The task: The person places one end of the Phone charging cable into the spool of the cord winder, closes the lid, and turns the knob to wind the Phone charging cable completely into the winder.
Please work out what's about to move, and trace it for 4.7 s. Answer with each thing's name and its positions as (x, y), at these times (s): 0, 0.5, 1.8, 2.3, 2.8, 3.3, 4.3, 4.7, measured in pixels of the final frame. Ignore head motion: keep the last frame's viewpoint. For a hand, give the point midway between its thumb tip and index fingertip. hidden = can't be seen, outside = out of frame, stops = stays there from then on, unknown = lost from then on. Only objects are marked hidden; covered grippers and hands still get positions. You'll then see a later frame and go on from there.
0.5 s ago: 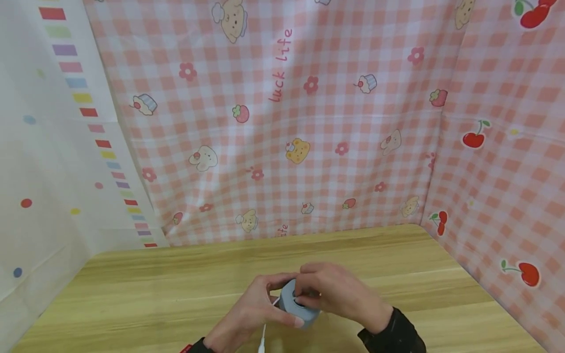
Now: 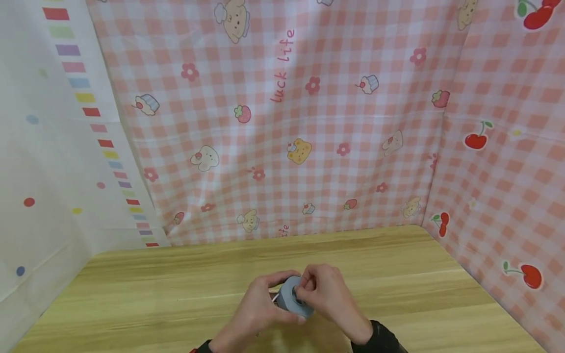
blue-gray cord winder: (294, 298) (299, 310) (292, 294) (288, 291) (290, 292) (285, 275) (286, 291) (286, 301)
white phone charging cable: (274, 299) (271, 308) (273, 295) (273, 290) (268, 288) (263, 286) (264, 294) hidden
left hand: (300, 287) (302, 296) (301, 287) (299, 282) (298, 285) (288, 267) (286, 284) (288, 299)
right hand: (296, 283) (298, 300) (295, 286) (293, 284) (295, 283) (287, 262) (288, 286) (288, 297)

